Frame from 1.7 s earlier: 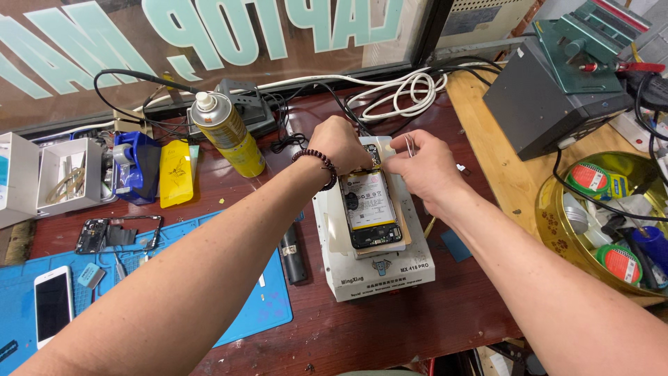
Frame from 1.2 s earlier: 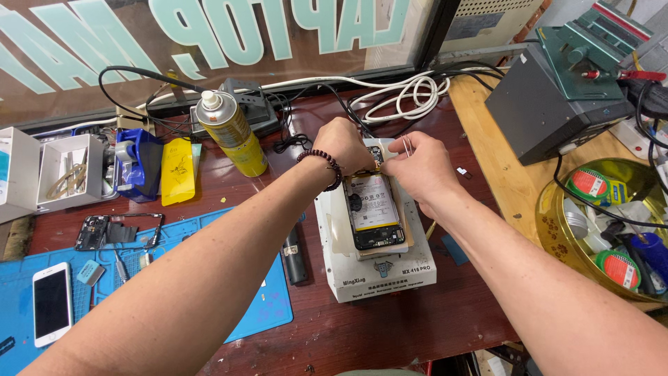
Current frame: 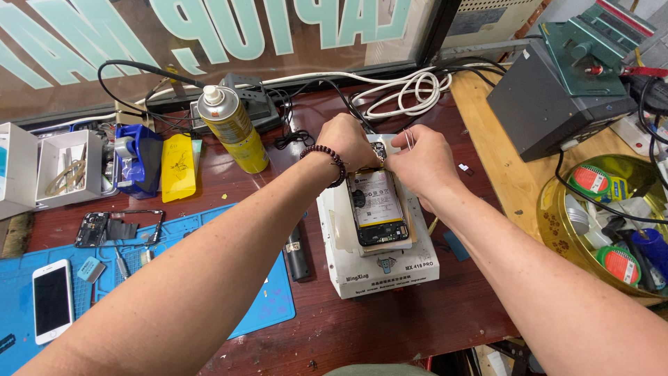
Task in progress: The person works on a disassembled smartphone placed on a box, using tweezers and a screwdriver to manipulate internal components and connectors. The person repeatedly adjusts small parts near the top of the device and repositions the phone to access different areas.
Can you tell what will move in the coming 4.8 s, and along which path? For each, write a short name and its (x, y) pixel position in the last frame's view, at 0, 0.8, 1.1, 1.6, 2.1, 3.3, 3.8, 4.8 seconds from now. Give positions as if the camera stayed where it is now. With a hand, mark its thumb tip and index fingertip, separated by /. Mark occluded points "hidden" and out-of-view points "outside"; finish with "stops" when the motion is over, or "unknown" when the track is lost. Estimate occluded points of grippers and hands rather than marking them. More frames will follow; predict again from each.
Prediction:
silver metal tweezers: (411, 144) (419, 154) (425, 157) (408, 147) (405, 148) (375, 162) (362, 164) (380, 146)
left hand: (378, 165)/(363, 154) (381, 166)/(358, 153) (380, 165)/(359, 155) (379, 165)/(359, 153) (377, 165)/(358, 153) (332, 174)/(334, 170) (344, 182)/(342, 172) (350, 172)/(343, 176)
right hand: (388, 162)/(395, 148) (391, 160)/(396, 153) (396, 160)/(401, 155) (383, 162)/(389, 161) (379, 164)/(386, 163) (362, 167)/(360, 154) (357, 177)/(358, 171) (367, 151)/(360, 129)

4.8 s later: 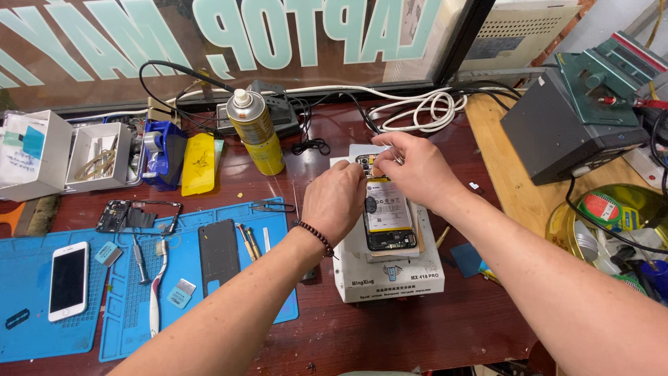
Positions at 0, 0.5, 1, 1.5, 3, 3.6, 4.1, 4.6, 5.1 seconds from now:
silver metal tweezers: (396, 156) (404, 142) (389, 146) (296, 200) (245, 251) stops
black thread snips: (271, 207) (271, 207) (271, 207) (271, 207) (404, 169) (381, 168) (339, 158) (328, 165) (335, 128)
tiny piece of yellow tape: (372, 163) (374, 162) (358, 166) (217, 177) (363, 138) (346, 137) (316, 132) (308, 139) (300, 145)
left hand: (364, 180)/(356, 184) (365, 163)/(366, 172) (352, 166)/(358, 167) (208, 182)/(215, 184) (355, 144)/(356, 146) (340, 141)/(344, 144) (309, 135)/(316, 137) (301, 142)/(306, 143) (293, 149)/(295, 153)
right hand: (382, 162)/(376, 140) (380, 152)/(372, 138) (360, 156)/(361, 146) (284, 191)/(290, 192) (403, 133)/(372, 144) (367, 140)/(359, 149) (329, 138)/(317, 138) (319, 143)/(308, 144) (314, 150)/(312, 135)

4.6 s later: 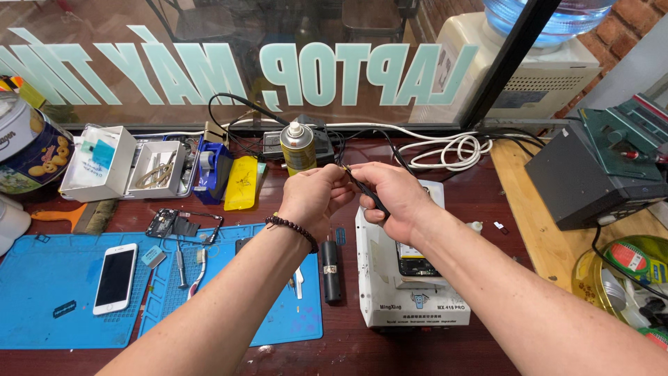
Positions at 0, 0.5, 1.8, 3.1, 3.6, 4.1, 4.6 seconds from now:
silver metal tweezers: (291, 261) (291, 261) (291, 261) (291, 261) (291, 261) (257, 250) (238, 235)
black thread snips: (366, 192) (373, 160) (361, 174) (343, 179) (341, 215) (290, 207) (290, 207)
tiny piece of yellow tape: (345, 168) (339, 173) (341, 170) (338, 179) (279, 193) hidden hidden
left hand: (340, 170)/(344, 171) (333, 176)/(334, 180) (335, 171)/(324, 160) (330, 180)/(319, 173) (274, 192)/(272, 190) (256, 197)/(257, 199) (272, 182)/(275, 188)
right hand: (358, 172)/(347, 172) (353, 178)/(351, 165) (355, 178)/(353, 165) (350, 183)/(344, 180) (334, 210)/(337, 214) (297, 258)/(302, 244) (296, 235)/(298, 223)

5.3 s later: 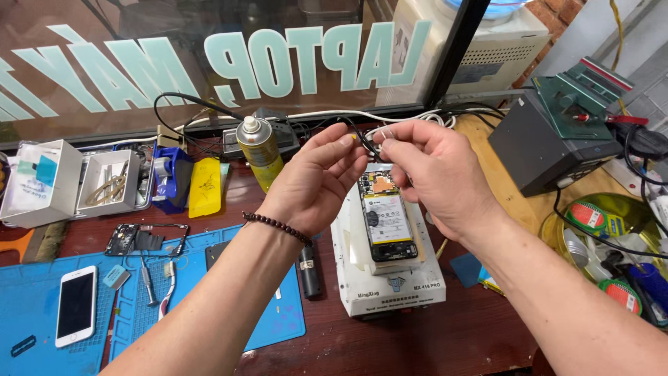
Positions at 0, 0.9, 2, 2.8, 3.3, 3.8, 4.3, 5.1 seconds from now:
silver metal tweezers: (387, 139) (388, 156) (321, 149) (311, 148) (309, 143) (312, 147) stops
tiny piece of yellow tape: (353, 136) (357, 150) (323, 144) stops
left hand: (345, 141)/(343, 127) (350, 151)/(351, 144) (310, 143)/(316, 138) (312, 146)/(317, 142) stops
right hand: (383, 145)/(373, 139) (364, 152)/(369, 150) (339, 154)/(327, 137) (336, 156)/(325, 143) (335, 154)/(323, 144) (338, 157)/(325, 146) stops

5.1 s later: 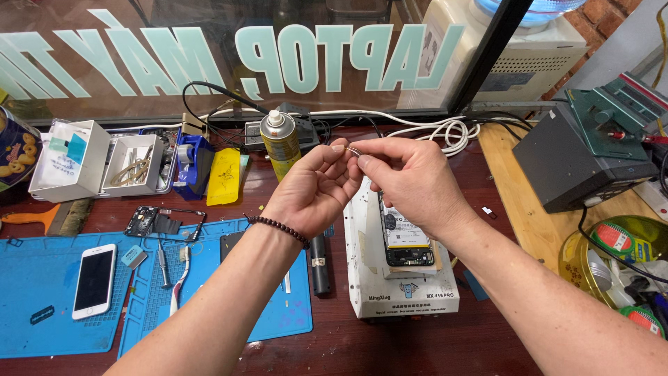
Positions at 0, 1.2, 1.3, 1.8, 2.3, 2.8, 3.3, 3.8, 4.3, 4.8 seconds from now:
silver metal tweezers: (355, 153) (355, 154) (356, 155) (356, 157) (358, 157) (358, 155) (358, 157) (361, 156) (359, 158) (359, 168)
tiny piece of yellow tape: (345, 148) (347, 150) (347, 150) (348, 153) (348, 153) (348, 152) (348, 153) (350, 152) (349, 154) (351, 164)
left hand: (335, 146)/(339, 144) (336, 148)/(341, 145) (335, 150)/(341, 146) (338, 153)/(343, 148) (338, 152)/(343, 149) (337, 150)/(342, 146) (337, 151)/(343, 148) (340, 152)/(345, 148) (338, 151)/(344, 149) (341, 160)/(345, 156)
right hand: (360, 160)/(348, 150) (360, 161)/(348, 152) (362, 163)/(350, 153) (361, 165)/(351, 158) (364, 164)/(352, 156) (363, 162)/(349, 154) (360, 166)/(348, 155) (366, 164)/(352, 154) (362, 166)/(348, 158) (367, 170)/(357, 168)

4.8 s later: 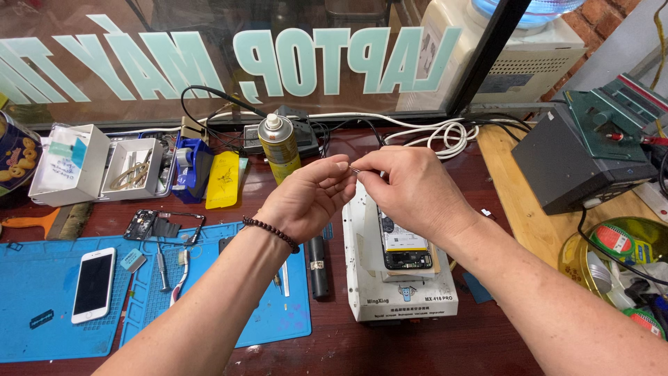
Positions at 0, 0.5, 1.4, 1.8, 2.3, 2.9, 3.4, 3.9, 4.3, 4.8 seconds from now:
silver metal tweezers: (357, 171) (361, 168) (361, 175) (365, 166) (373, 173) (371, 172) (365, 172) (354, 175) (346, 171) (338, 211)
tiny piece of yellow tape: (350, 167) (354, 166) (355, 173) (348, 168) (351, 177) (355, 178) (352, 183) (335, 188) (301, 194) (274, 184)
left hand: (339, 162)/(343, 159) (340, 163)/(343, 158) (349, 171)/(356, 162) (345, 171)/(342, 157) (344, 177)/(334, 153) (347, 178)/(332, 145) (345, 184)/(327, 150) (327, 191)/(309, 156) (298, 197)/(276, 173) (268, 187)/(246, 152)
right hand: (364, 173)/(355, 171) (366, 172)/(358, 166) (367, 177)/(360, 174) (367, 173)/(364, 164) (357, 179)/(356, 175) (361, 178)/(362, 178) (359, 183)/(363, 186) (344, 186)/(345, 189) (328, 178)/(338, 190) (316, 189)/(312, 199)

